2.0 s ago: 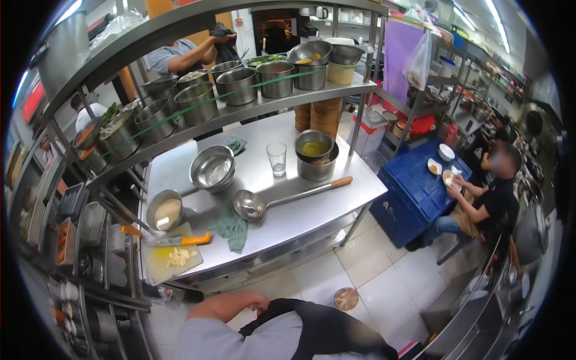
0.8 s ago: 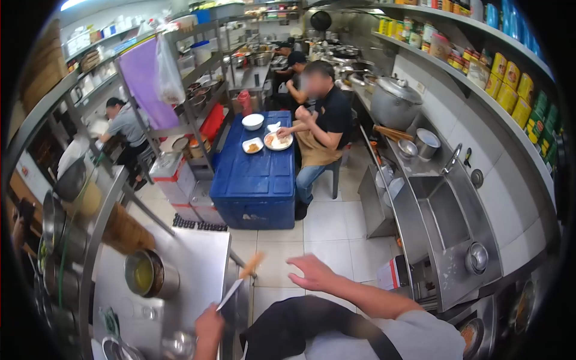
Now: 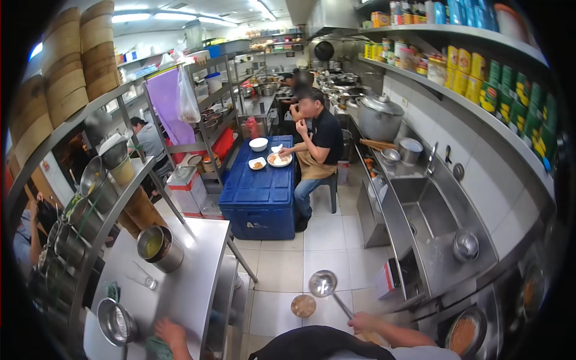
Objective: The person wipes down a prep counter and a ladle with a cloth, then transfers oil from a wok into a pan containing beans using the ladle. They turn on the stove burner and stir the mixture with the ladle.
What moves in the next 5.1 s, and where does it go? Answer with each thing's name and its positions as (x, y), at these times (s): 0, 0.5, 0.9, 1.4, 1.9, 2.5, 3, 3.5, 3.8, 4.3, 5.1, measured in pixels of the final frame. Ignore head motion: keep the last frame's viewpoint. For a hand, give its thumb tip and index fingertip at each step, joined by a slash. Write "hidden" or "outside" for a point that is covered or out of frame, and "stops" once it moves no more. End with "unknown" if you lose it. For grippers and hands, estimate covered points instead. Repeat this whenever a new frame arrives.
steel ladle with wooden handle: (340, 302) (329, 318) (289, 330) (189, 351) (263, 357) (288, 341) outside outside outside outside (294, 341)
green cloth: (158, 347) (180, 348) (186, 348) (195, 348) (200, 322) (235, 351) (210, 340) outside (209, 345) (186, 341) (186, 341)
left hand: (177, 324)/(169, 319) (167, 345)/(157, 339) (170, 340)/(165, 336) (169, 345)/(162, 341) (194, 358)/(193, 350) outside/(235, 355) (203, 356)/(212, 349) outside (191, 358)/(186, 352) outside outside
right hand: (345, 325)/(350, 326) outside outside outside outside outside outside outside outside outside outside

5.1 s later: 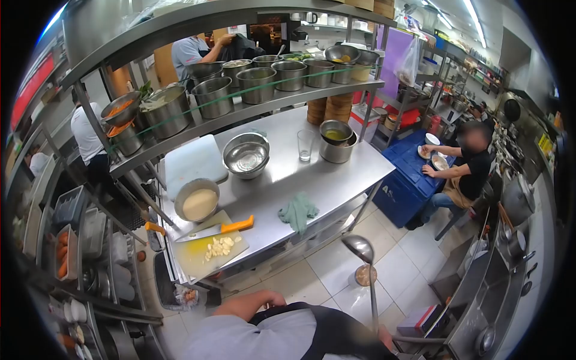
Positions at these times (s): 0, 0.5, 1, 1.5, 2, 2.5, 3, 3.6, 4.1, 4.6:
steel ladle with wooden handle: (371, 279) (384, 273) (400, 277) (438, 279) (464, 268) (399, 335) outside hidden hidden hidden
left hand: (287, 309)/(285, 310) (307, 308)/(306, 311) (342, 284)/(343, 285) (339, 302)/(340, 305) (346, 305)/(348, 309) (349, 317)/(347, 320) (341, 348)/(339, 345) outside outside outside
right hand: (374, 332)/(377, 331) (373, 322)/(378, 322) (386, 330)/(388, 332) (401, 332)/(401, 331) (430, 327)/(431, 330) outside outside unknown

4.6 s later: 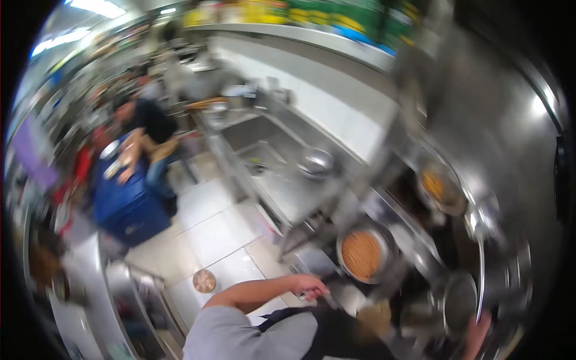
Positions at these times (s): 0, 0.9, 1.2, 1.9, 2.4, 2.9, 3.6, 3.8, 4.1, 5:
steel ladle with wooden handle: (481, 265) (501, 262) (497, 262) (491, 264) (496, 266) (496, 263) (468, 265) (468, 262) (469, 255) (500, 258)
frying pan of beans with black handle: (364, 252) (419, 259) (422, 255) (426, 255) (431, 258) (429, 258) (415, 258) (415, 256) (416, 256) (426, 255)
left hand: (329, 289)/(324, 292) (399, 321)/(395, 318) (407, 313)/(403, 312) (414, 308)/(412, 306) (419, 309)/(414, 308) (416, 309)/(412, 309) (407, 315)/(403, 314) (407, 314)/(403, 313) (406, 316)/(403, 315) (414, 309)/(412, 307)
right hand: (475, 316)/(477, 316) (508, 274)/(507, 272) (505, 271)/(504, 269) (497, 281)/(498, 278) (503, 284)/(504, 282) (509, 282)/(511, 280) (485, 283)/(485, 278) (480, 284)/(484, 280) (482, 280)/(487, 278) (506, 272)/(506, 270)

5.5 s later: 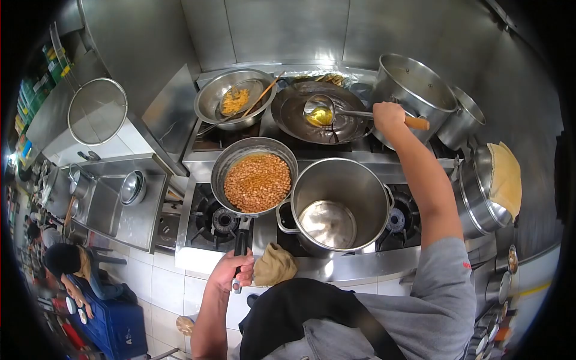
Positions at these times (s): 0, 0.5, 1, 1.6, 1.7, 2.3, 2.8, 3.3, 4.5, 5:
steel ladle with wooden handle: (355, 113) (356, 123) (354, 121) (307, 147) (302, 152) (307, 151) (357, 98) (359, 112) (337, 124) (286, 154)
frying pan of beans with black handle: (255, 177) (258, 175) (260, 176) (248, 182) (245, 184) (244, 182) (255, 177) (259, 176) (256, 177) (232, 193)
left hand: (251, 258)/(247, 258) (255, 255)/(248, 257) (255, 254)/(249, 255) (246, 254)/(244, 256) (244, 255)/(242, 256) (243, 258)/(240, 258) (250, 256)/(245, 258) (254, 255)/(247, 257) (249, 256)/(245, 255) (232, 270)/(228, 268)
right hand: (381, 115)/(380, 115) (384, 136)/(391, 130) (391, 132)/(400, 126) (355, 153)/(357, 143) (350, 157)/(352, 149) (358, 161)/(362, 155) (388, 108)/(387, 106) (382, 115)/(383, 114) (381, 137)/(391, 130) (333, 162)/(338, 153)

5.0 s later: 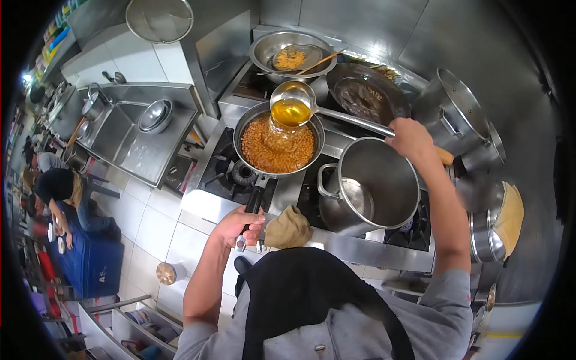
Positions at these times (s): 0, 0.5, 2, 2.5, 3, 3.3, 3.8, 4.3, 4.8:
steel ladle with wooden handle: (349, 119) (315, 115) (263, 177) (333, 137) (389, 113) (380, 116) (373, 115) (300, 153) (267, 185)
frying pan of beans with black handle: (279, 141) (247, 154) (236, 164) stops
left hand: (264, 220)/(259, 217) (230, 229)/(226, 226) (204, 222)/(205, 225) (200, 217)/(209, 223) (193, 245)/(202, 251) (193, 259)/(197, 264) (196, 248)/(197, 250) (196, 240)/(202, 245) (202, 220)/(204, 226)
right hand: (391, 141)/(397, 135) (370, 131)/(368, 128) (277, 236)/(282, 232) (340, 183)/(343, 187) (392, 137)/(395, 141) (384, 137)/(386, 142) (381, 130)/(379, 135) (310, 186)/(313, 190) (276, 228)/(284, 223)

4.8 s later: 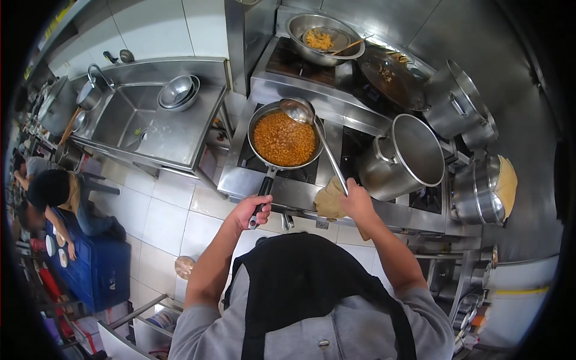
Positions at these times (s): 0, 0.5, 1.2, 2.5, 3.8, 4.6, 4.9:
blue stove lighter: hidden hidden hidden (52, 67) (255, 170) (255, 182) (255, 185)
left hand: (268, 195)/(269, 201) (271, 191)/(269, 198) (254, 185)/(261, 191) (41, 89)/(41, 75) (252, 179)/(251, 176) (257, 175)/(256, 179) (248, 185)/(248, 183)
right hand: (344, 194)/(350, 188) (343, 191)/(348, 185) (335, 195)/(337, 194) (331, 188)/(331, 191) (258, 208)/(263, 212) (315, 265)/(313, 271) (284, 251)/(286, 255)

